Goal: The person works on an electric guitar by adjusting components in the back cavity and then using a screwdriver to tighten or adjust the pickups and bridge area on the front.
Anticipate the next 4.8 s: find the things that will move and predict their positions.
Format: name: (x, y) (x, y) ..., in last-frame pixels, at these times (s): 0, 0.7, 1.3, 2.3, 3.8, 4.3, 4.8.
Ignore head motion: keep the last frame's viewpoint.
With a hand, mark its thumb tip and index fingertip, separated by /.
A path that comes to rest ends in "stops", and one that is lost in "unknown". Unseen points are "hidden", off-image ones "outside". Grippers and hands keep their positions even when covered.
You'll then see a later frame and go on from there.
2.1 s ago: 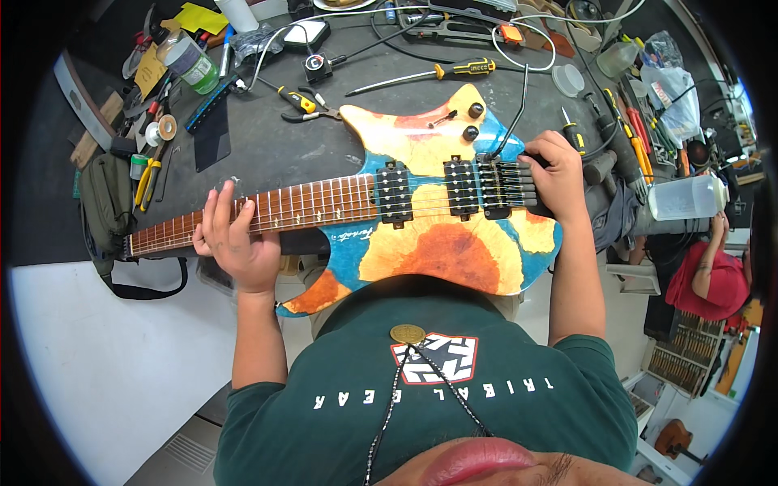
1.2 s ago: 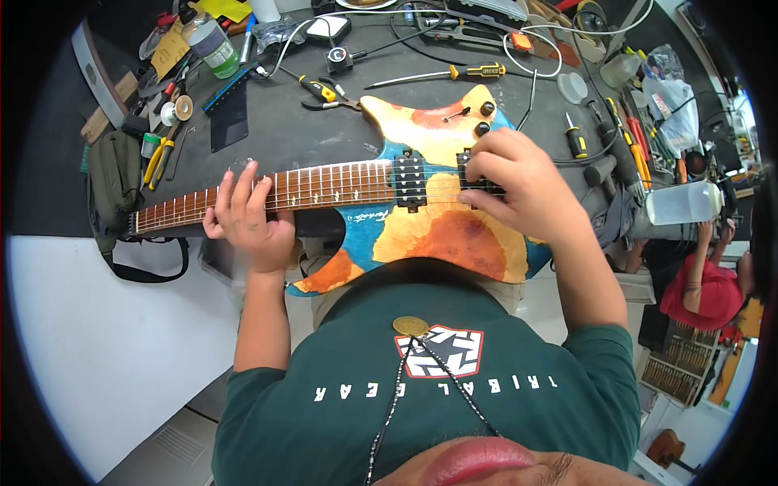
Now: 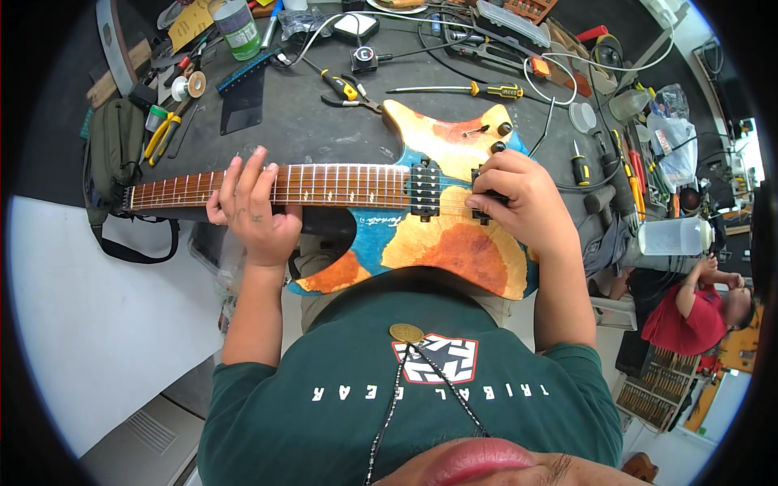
left hand: (289, 182)/(274, 165) (290, 182)/(274, 165) (288, 183)/(276, 169) (293, 198)/(270, 195) (290, 200)/(273, 198) (289, 199)/(270, 200) (284, 200)/(265, 198)
right hand: (473, 201)/(485, 193) (465, 192)/(481, 182) (459, 202)/(469, 192) (470, 206)/(482, 190) (472, 203)/(480, 191) (510, 145)/(515, 136) (569, 123)/(573, 112)

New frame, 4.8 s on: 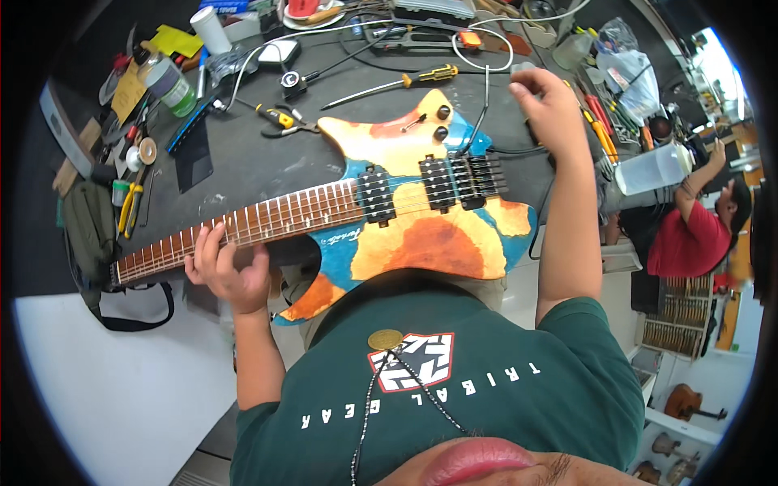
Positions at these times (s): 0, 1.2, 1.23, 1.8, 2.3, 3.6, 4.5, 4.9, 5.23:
long black and yellow screwdriver: (402, 83) (404, 70) (403, 63) (407, 79) (390, 99) (392, 66) (396, 115) (380, 117) (389, 120)
left hand: (255, 237)/(236, 240) (277, 164)/(275, 137) (283, 158)/(283, 129) (395, 127)/(401, 116) (385, 143)/(382, 137) (388, 138)/(390, 131) (391, 135)/(389, 133) (383, 136)/(382, 130) (389, 138)/(386, 126)
right hand: (514, 90)/(517, 77) (459, 69)/(438, 50) (458, 60)/(439, 41) outside/(482, 3) (336, 26)/(446, 17) (385, 89)/(387, 51) (455, 55)/(431, 16) (434, 56)/(437, 20) (351, 34)/(373, 11)

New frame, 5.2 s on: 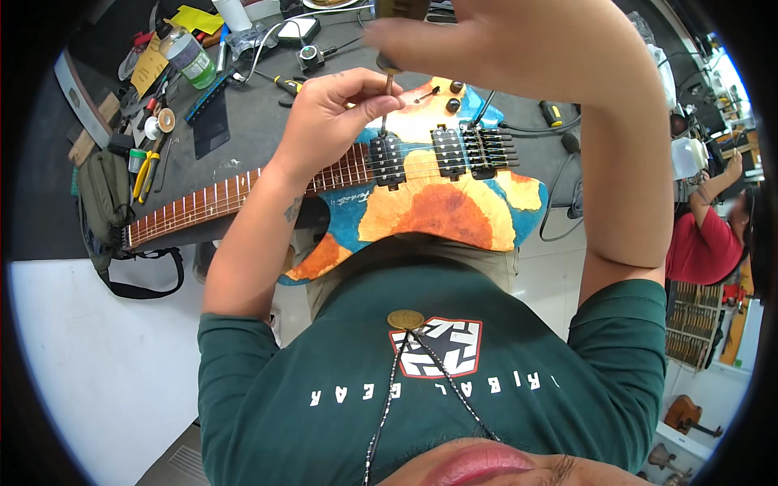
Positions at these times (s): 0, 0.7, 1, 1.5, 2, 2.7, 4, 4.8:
long black and yellow screwdriver: (390, 68) (371, 59) (390, 83) (400, 113) (404, 119) (404, 111) hidden (412, 124)
left hand: (399, 105)/(397, 94) (386, 102)/(392, 92) (396, 147)/(396, 142) (404, 162)/(399, 152) (404, 167)/(405, 154) (407, 161)/(407, 151) (382, 168)/(396, 145) (418, 162)/(419, 147)
right hand: outside outside (447, 32)/outside (399, 44)/(432, 16) (386, 120)/(398, 62) (391, 120)/(370, 57) (442, 139)/(416, 84) (442, 158)/(407, 88)

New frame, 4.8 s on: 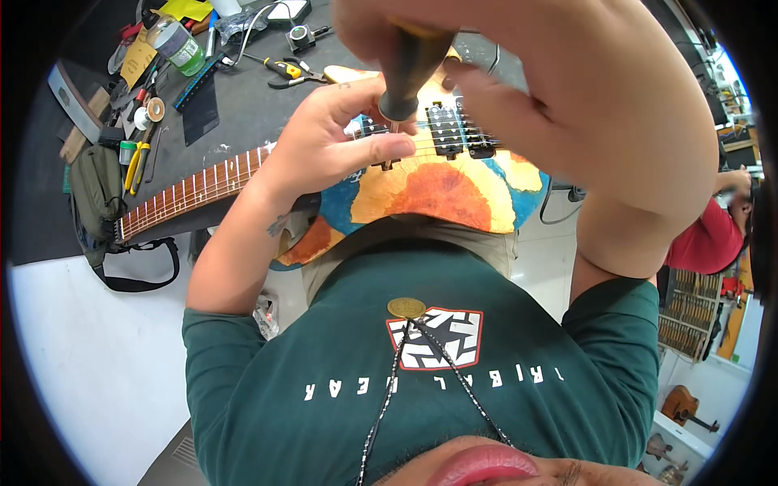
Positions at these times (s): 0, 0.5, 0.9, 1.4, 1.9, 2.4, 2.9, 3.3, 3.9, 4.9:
blue and orange headless electric guitar: (402, 162) (402, 162) (402, 162) (402, 162) (402, 162) (402, 162) (384, 150) (383, 142) stops
long black and yellow screwdriver: (401, 97) (401, 93) (392, 91) (294, 41) (219, 39) (226, 60) (205, 80) (215, 77) (219, 76) (229, 73)
left hand: (409, 139)/(410, 124) (397, 142)/(403, 136) (402, 152)/(405, 133) (351, 97)/(354, 83) (273, 66)/(286, 46) (271, 74)/(279, 68) (235, 86)/(246, 78) (252, 85)/(258, 78) (266, 87)/(274, 72) (273, 85)/(283, 74)
right hand: (433, 128)/(391, 55) (418, 100)/(368, 20) (442, 76)/outside (433, 121)/(414, 79) (452, 91)/(456, 86) (502, 56)/(512, 56) (394, 167)/(392, 120) (392, 162)/(392, 118) (400, 157)/(391, 113) (401, 160)/(393, 113)

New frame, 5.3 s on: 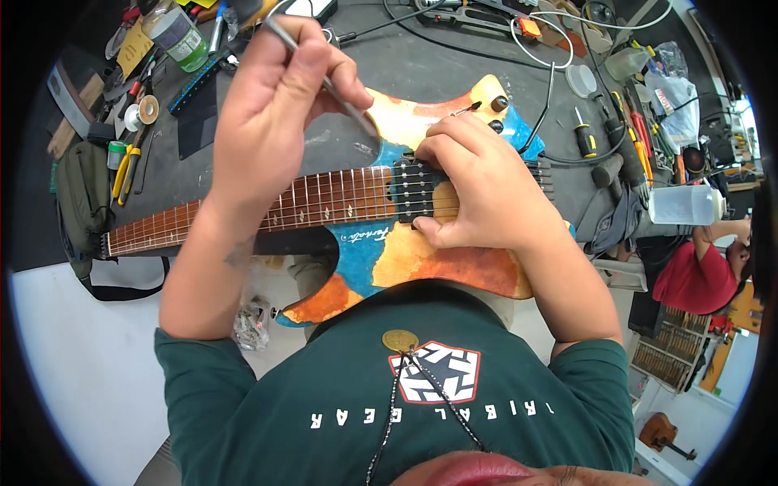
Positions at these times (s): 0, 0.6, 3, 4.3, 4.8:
long black and yellow screwdriver: (275, 27) (435, 107) (394, 63) (392, 67) (415, 73)
left hand: (308, 43)/(331, 41) (383, 158)/(374, 126) (419, 99)/(421, 100) (418, 106)/(416, 105) (420, 112)/(444, 75)

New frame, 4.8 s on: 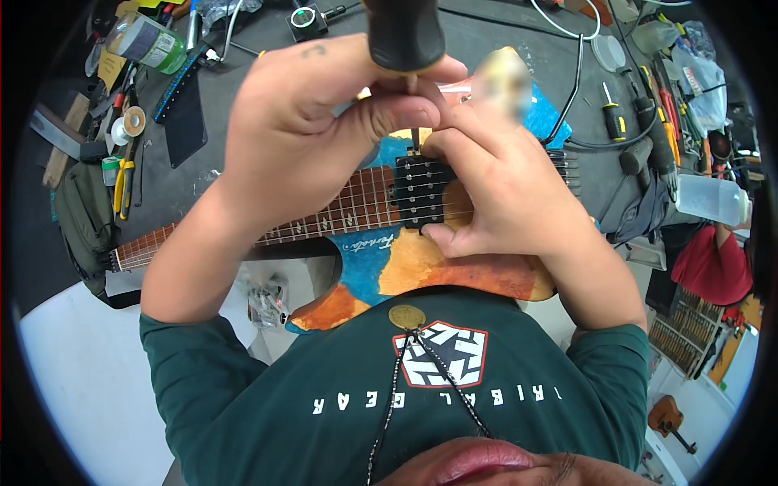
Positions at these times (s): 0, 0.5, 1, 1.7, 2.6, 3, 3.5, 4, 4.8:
long black and yellow screwdriver: (408, 58) (502, 72) (497, 63) (472, 57) (471, 58) (449, 55) (450, 54) (453, 58) (454, 67)
left hand: (418, 109)/(447, 58) (457, 126)/(466, 96) (454, 125)/(484, 104) (450, 129)/(480, 71) (442, 126)/(465, 86) (453, 138)/(474, 62) (444, 130)/(465, 62) (446, 125)/(456, 47) (434, 131)/(448, 56)

